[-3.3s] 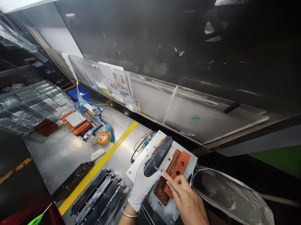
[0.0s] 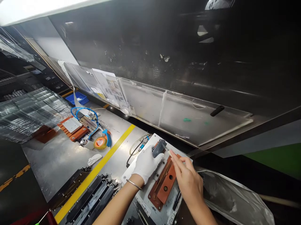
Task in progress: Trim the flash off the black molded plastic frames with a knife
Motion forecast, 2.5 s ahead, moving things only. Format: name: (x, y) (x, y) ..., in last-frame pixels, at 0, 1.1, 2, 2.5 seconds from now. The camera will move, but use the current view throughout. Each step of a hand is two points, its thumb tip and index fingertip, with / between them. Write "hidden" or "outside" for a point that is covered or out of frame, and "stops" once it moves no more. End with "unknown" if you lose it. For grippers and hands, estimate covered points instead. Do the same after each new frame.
small metal trimming knife: (168, 150) (164, 156) (153, 176) (152, 175)
left hand: (161, 154)/(157, 148) (154, 167)/(150, 151) (151, 174)/(144, 161) (149, 171)/(144, 162)
right hand: (176, 162)/(172, 151) (172, 165)/(169, 155) (162, 187)/(156, 175) (162, 185)/(155, 173)

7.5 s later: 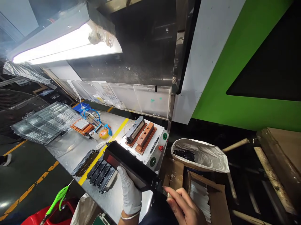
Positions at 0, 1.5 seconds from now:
small metal trimming knife: (163, 192) (153, 194)
wide black plastic frame with glossy panel: (131, 166) (132, 173)
left hand: (120, 165)/(121, 156) (123, 166)/(134, 164)
right hand: (169, 201)/(163, 188) (161, 194)/(157, 187)

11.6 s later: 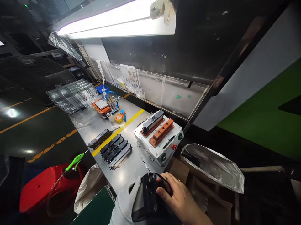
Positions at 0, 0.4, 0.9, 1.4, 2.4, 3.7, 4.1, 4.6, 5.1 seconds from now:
small metal trimming knife: (163, 179) (162, 189) (162, 192) (161, 194) (161, 184) (162, 189) (163, 189) (164, 209) (165, 209)
wide black plastic frame with glossy panel: (146, 198) (146, 200) (146, 198) (146, 196) (141, 188) (131, 193) (130, 195) (132, 193) (133, 192)
right hand: (157, 188)/(157, 185) (157, 193)/(161, 195) (165, 180)/(160, 185) (163, 196)/(157, 201) (163, 192)/(160, 202) (162, 191)/(157, 182) (165, 190)/(158, 182) (155, 195)/(156, 209) (155, 193)/(155, 205)

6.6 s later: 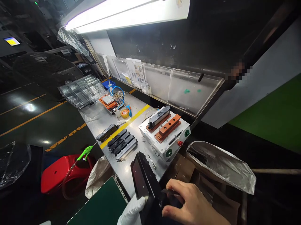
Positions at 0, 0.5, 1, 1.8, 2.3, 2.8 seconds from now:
small metal trimming knife: (173, 194) (174, 196) (176, 202) (169, 182) (167, 188) (176, 179)
wide black plastic frame with glossy panel: (146, 184) (147, 185) (148, 185) (143, 188) (142, 185) (141, 180)
left hand: (145, 198)/(148, 196) (146, 199)/(151, 198) (147, 195)/(151, 195) (149, 188)/(154, 186) (147, 183)/(147, 181) (143, 180)/(148, 172)
right hand: (161, 211)/(172, 202) (161, 213)/(175, 204) (164, 211)/(180, 208) (163, 195)/(170, 191) (164, 191)/(169, 195) (178, 180)/(170, 180)

